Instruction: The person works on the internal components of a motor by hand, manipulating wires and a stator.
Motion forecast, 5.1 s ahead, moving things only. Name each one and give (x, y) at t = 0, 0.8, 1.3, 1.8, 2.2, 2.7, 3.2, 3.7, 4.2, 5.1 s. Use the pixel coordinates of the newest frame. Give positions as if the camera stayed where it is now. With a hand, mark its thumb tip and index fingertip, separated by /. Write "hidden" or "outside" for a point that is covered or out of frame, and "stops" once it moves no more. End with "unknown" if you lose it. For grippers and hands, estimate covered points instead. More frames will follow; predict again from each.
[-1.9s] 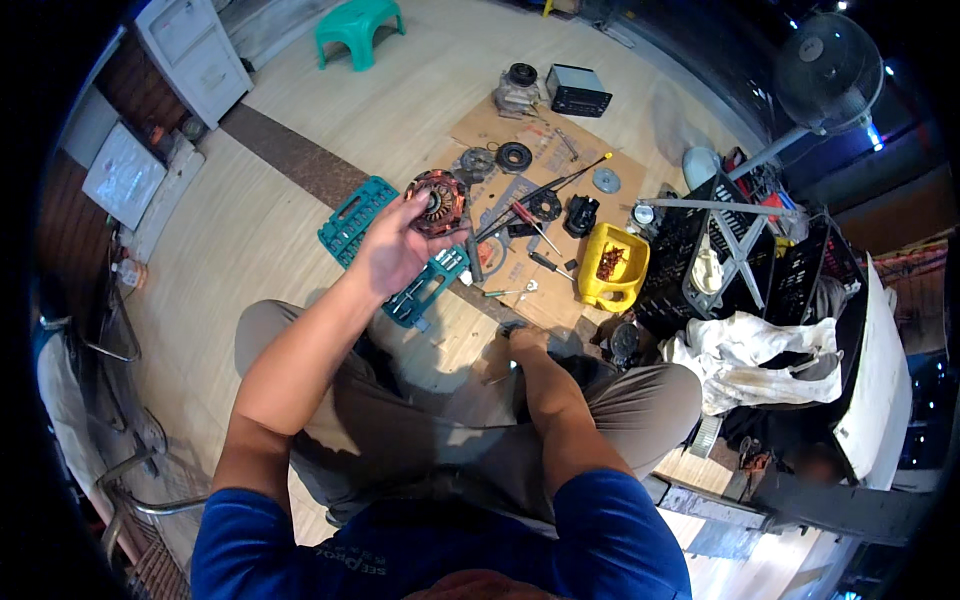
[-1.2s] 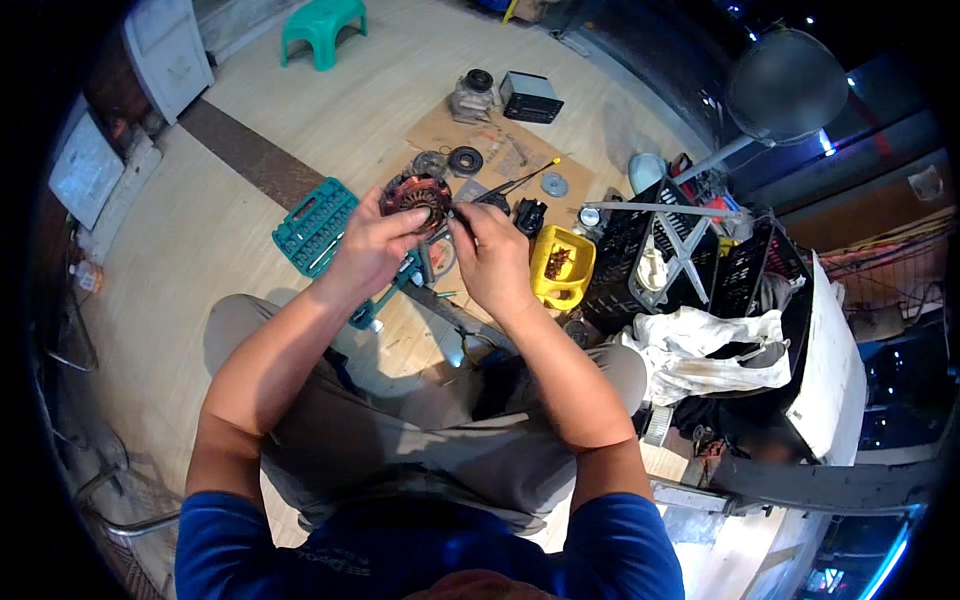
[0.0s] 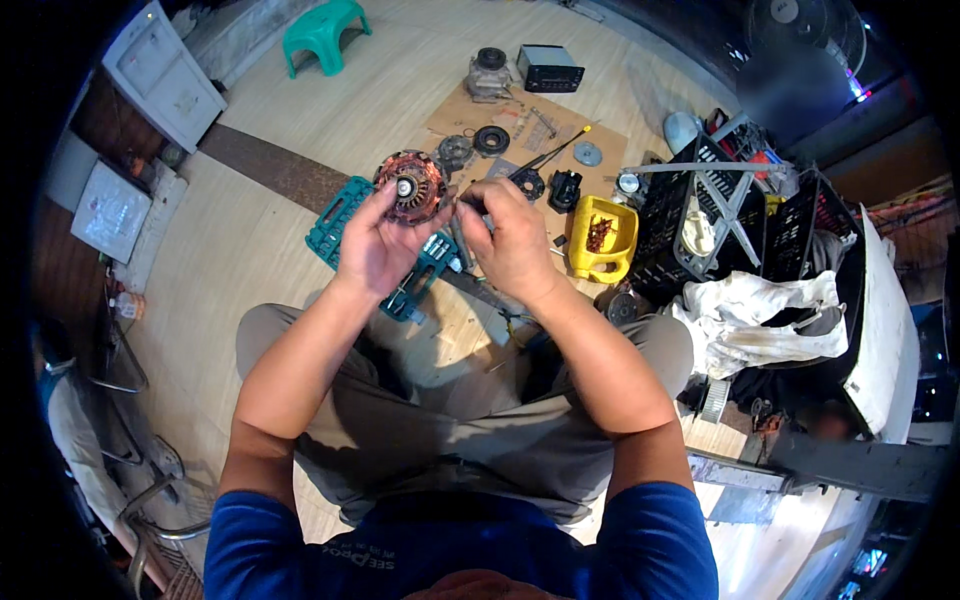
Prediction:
copper-wound motor armature: (410, 187) (419, 188) (418, 188) (422, 190) (423, 192) (421, 194) (419, 196) (420, 198) (416, 195) (434, 214)
left hand: (388, 183)/(421, 167) (397, 186)/(423, 168) (389, 178)/(421, 168) (397, 182)/(426, 171) (399, 181)/(428, 171) (400, 183)/(426, 171) (406, 190)/(422, 174) (406, 193)/(422, 174) (388, 185)/(421, 176) (422, 196)/(446, 193)
right hand: (464, 211)/(472, 196) (472, 202)/(477, 195) (470, 200)/(480, 199) (470, 211)/(478, 207) (468, 215)/(473, 206) (466, 215)/(469, 203) (480, 204)/(484, 191) (470, 220)/(473, 211) (467, 216)/(476, 210) (466, 223)/(471, 217)

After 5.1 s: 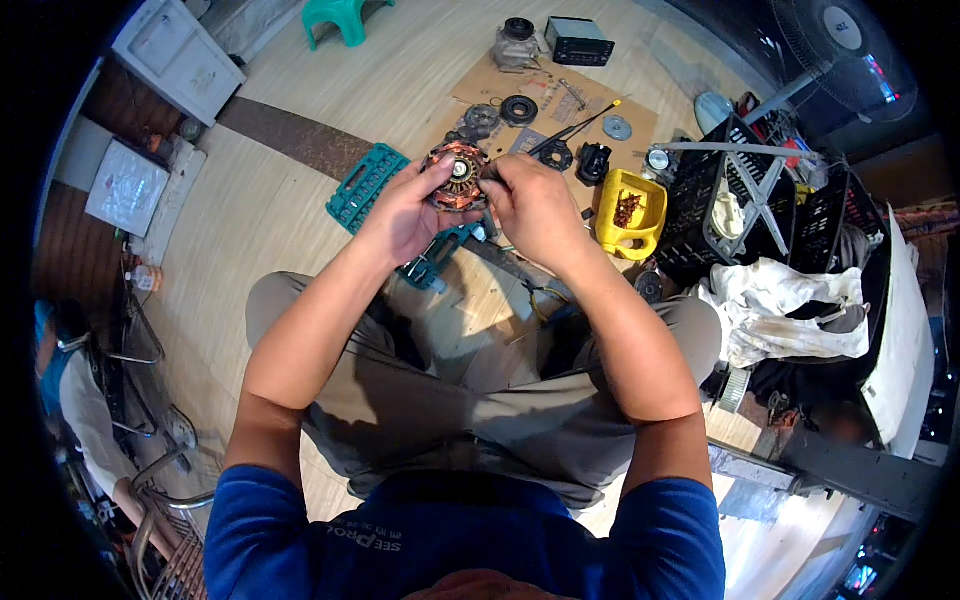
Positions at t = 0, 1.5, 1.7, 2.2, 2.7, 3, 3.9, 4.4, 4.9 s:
copper-wound motor armature: (458, 177) (460, 170) (460, 170) (469, 165) (470, 162) (474, 163) (464, 155) (466, 164) (469, 184)
small metal chisel: (489, 174) hidden hidden hidden hidden (527, 150) hidden hidden hidden
left hand: (445, 157)/(470, 155) (432, 151)/(468, 154) (426, 147)/(469, 151) (431, 148)/(470, 156) (432, 150)/(468, 157) (438, 153)/(470, 159) (446, 166)/(443, 155) (459, 167)/(453, 160) (449, 169)/(466, 176)
right hand: (490, 187)/(496, 180) (485, 167)/(481, 180) (489, 164)/(485, 178) (501, 156)/(497, 170) (500, 153)/(503, 166) (504, 150)/(506, 168) (481, 191)/(485, 182) (485, 197)/(494, 184) (488, 183)/(493, 191)

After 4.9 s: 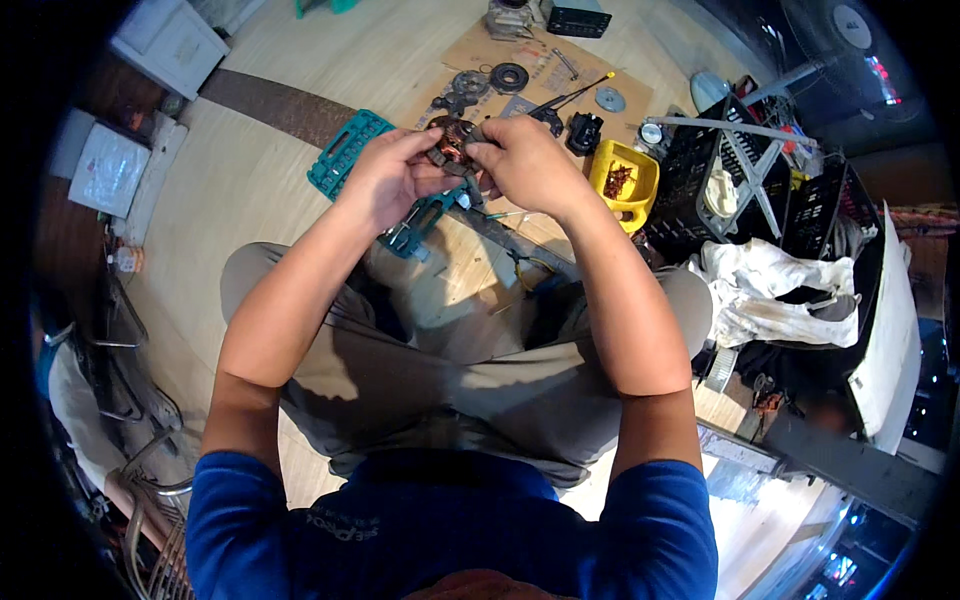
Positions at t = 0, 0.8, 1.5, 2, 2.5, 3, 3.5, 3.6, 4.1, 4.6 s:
copper-wound motor armature: (454, 145) (436, 121) (429, 126) (430, 121) (449, 121) (448, 125) (446, 131) (446, 131) (448, 121) (438, 115)
small metal chisel: hidden hidden hidden hidden hidden (495, 127) (484, 136) (482, 138) (470, 149) (470, 141)
left hand: (433, 129)/(451, 137) (399, 109)/(430, 118) (398, 108)/(427, 124) (384, 100)/(420, 118) (406, 109)/(432, 127) (412, 107)/(422, 126) (412, 110)/(422, 130) (411, 111)/(424, 129) (411, 107)/(438, 95) (410, 110)/(423, 87)
right hand: (474, 145)/(480, 154) (477, 147)/(485, 141) (468, 135)/(472, 116) (454, 143)/(457, 110) (472, 134)/(479, 105) (473, 133)/(473, 110) (474, 132)/(471, 114) (471, 138)/(471, 118) (483, 154)/(477, 114) (487, 145)/(481, 109)

